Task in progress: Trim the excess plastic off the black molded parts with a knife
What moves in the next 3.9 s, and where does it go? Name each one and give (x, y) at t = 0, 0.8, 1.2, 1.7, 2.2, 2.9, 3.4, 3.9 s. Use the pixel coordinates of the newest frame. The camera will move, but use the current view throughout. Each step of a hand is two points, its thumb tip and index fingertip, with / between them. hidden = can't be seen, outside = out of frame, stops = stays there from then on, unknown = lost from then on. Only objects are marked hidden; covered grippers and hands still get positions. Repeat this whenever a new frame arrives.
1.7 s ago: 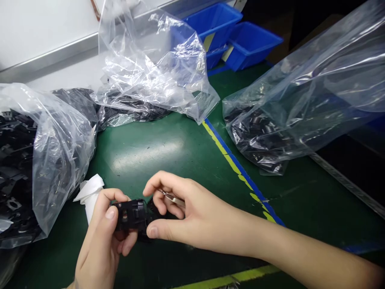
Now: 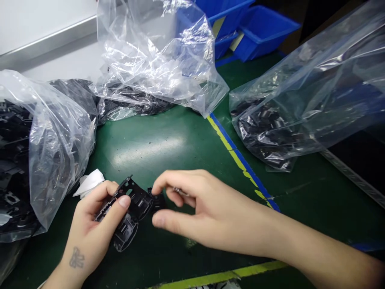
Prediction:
craft knife with white and black handle: (182, 193) (175, 186) (200, 197) (203, 197) (203, 199) (184, 175) (199, 207) (217, 203)
black molded plastic part with slot: (105, 212) (98, 235) hidden hidden hidden hidden hidden hidden
black molded plastic housing: (134, 201) (127, 217) (128, 223) (131, 224) (131, 220) (135, 254) (125, 239) (130, 229)
left hand: (131, 194)/(125, 209) (140, 220)/(130, 196) (145, 227)/(131, 202) (146, 229)/(134, 205) (145, 225)/(133, 203) (136, 271)/(138, 231) (136, 252)/(131, 213) (142, 242)/(131, 208)
right hand: (154, 210)/(158, 201) (169, 190)/(154, 193) (141, 255)/(166, 214) (143, 247)/(170, 218) (146, 240)/(168, 216) (160, 182)/(174, 185) (142, 270)/(167, 223) (140, 258)/(168, 221)

